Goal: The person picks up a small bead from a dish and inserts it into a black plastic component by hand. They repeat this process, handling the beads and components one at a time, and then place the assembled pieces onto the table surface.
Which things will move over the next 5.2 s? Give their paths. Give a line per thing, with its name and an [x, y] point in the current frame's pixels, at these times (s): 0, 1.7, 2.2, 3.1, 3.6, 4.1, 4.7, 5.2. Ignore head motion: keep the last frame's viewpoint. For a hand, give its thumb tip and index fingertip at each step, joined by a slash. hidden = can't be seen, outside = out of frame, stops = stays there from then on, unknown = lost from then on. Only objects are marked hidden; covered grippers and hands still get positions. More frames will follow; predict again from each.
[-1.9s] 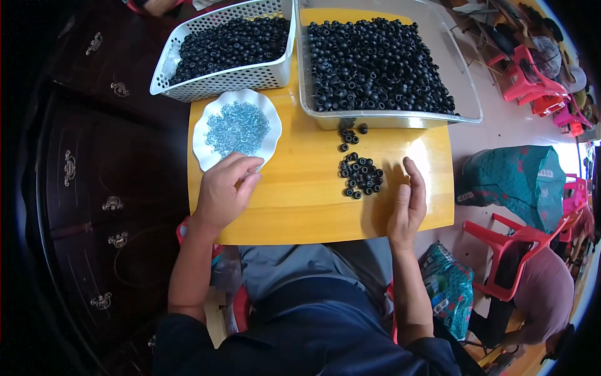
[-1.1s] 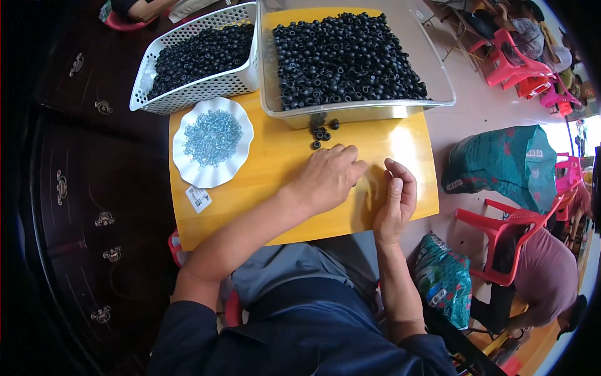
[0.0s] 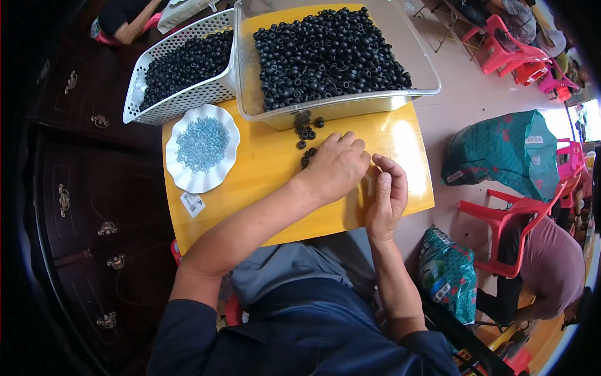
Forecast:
black plastic cap: hidden [342, 182] [347, 184] [344, 202] [347, 203] [344, 204] [335, 209] [352, 209]
small translucent blue bead: hidden [288, 206] [297, 208] [328, 212] [335, 213] [332, 211] hidden hidden
left hand: [358, 166]/[357, 163] [284, 209]/[278, 207] [295, 213]/[289, 209] [323, 217]/[318, 212] [329, 216]/[324, 213] [326, 215]/[320, 213] [329, 219]/[321, 216] [312, 205]/[309, 199]
right hand: [386, 174]/[381, 160] [353, 187]/[353, 180] [348, 188]/[349, 178] [349, 203]/[343, 196] [355, 202]/[345, 195] [351, 205]/[341, 198] [341, 211]/[333, 204] [359, 208]/[343, 201]

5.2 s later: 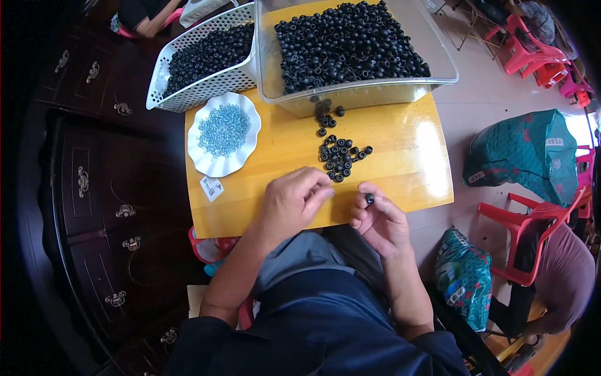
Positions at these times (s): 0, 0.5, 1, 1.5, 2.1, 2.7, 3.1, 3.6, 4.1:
black plastic cap: [369, 198] [372, 195] [367, 196] [366, 196] [365, 197] [359, 198] [356, 200] stops
black plastic cap: [332, 175] [327, 177] [320, 182] stops
small black plastic insert: hidden hidden hidden hidden [315, 163] [343, 193] [351, 201] stops
left hand: [329, 192]/[325, 186] [328, 183]/[326, 173] [320, 186]/[318, 179] [316, 154]/[321, 146] [309, 166]/[311, 160] [339, 197]/[342, 186] [347, 203]/[348, 197] stops
right hand: [376, 198]/[360, 190] [383, 195]/[368, 186] [379, 195]/[364, 188] [378, 193]/[363, 188] [376, 195]/[362, 189] [370, 196]/[359, 189] [367, 198]/[357, 193] stops

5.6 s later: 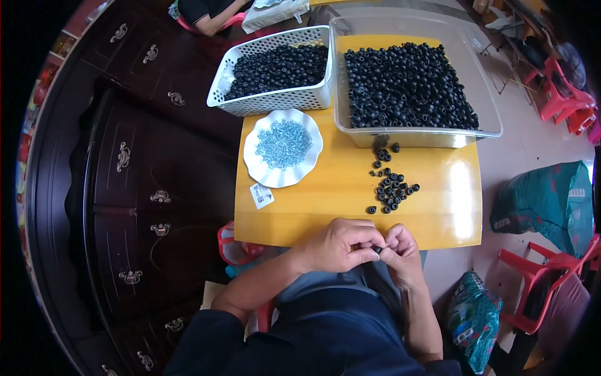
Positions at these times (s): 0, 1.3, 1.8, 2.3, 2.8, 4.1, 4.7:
black plastic cap: [377, 250] hidden [385, 233] [385, 238] [384, 236] [380, 237] [385, 233]
left hand: [376, 257]/[382, 246] [373, 217]/[370, 205] [382, 237]/[385, 226] [379, 241]/[382, 234] [376, 238]/[382, 228] [373, 235]/[379, 217] [370, 231]/[375, 212]
right hand: [383, 252]/[389, 241] [378, 246]/[376, 242] [394, 235]/[383, 235] [392, 238]/[382, 236] [389, 237]/[382, 234] [383, 238]/[380, 233] [388, 235]/[383, 232]

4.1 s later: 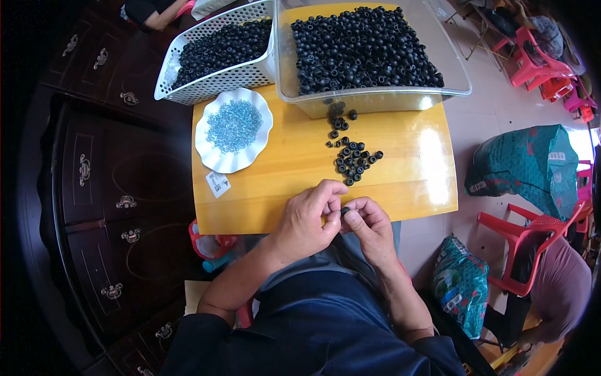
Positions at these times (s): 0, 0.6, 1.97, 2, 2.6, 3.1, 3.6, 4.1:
black plastic cap: [346, 212] [351, 207] [351, 197] [350, 197] [333, 209] [336, 204] [314, 198] [311, 197]
left hand: [337, 210]/[340, 191] [333, 207]/[335, 186] [237, 149]/[233, 133] [238, 147]/[233, 130] [247, 152]/[244, 139] [249, 145]/[248, 135] [246, 142]/[245, 136] [234, 141]/[236, 136]
right hand: [349, 213]/[346, 208] [353, 209]/[349, 206] [354, 199]/[353, 196] [352, 200]/[352, 196] [335, 211]/[335, 209] [338, 209]/[340, 206] [315, 202]/[320, 197] [312, 202]/[317, 196]

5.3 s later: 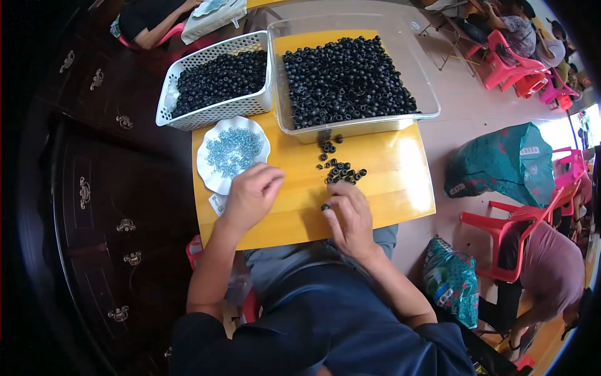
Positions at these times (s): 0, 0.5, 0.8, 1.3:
black plastic cap: [325, 208] [311, 210] [318, 214] [336, 210]
small translucent blue bead: [282, 179] [293, 191] [307, 191] hidden
left hand: [276, 180]/[278, 173] [291, 193]/[292, 187] [305, 193]/[307, 186] [324, 187]/[330, 176]
right hand: [328, 212]/[330, 204] [312, 215]/[316, 205] [321, 217]/[324, 208] [335, 216]/[337, 204]

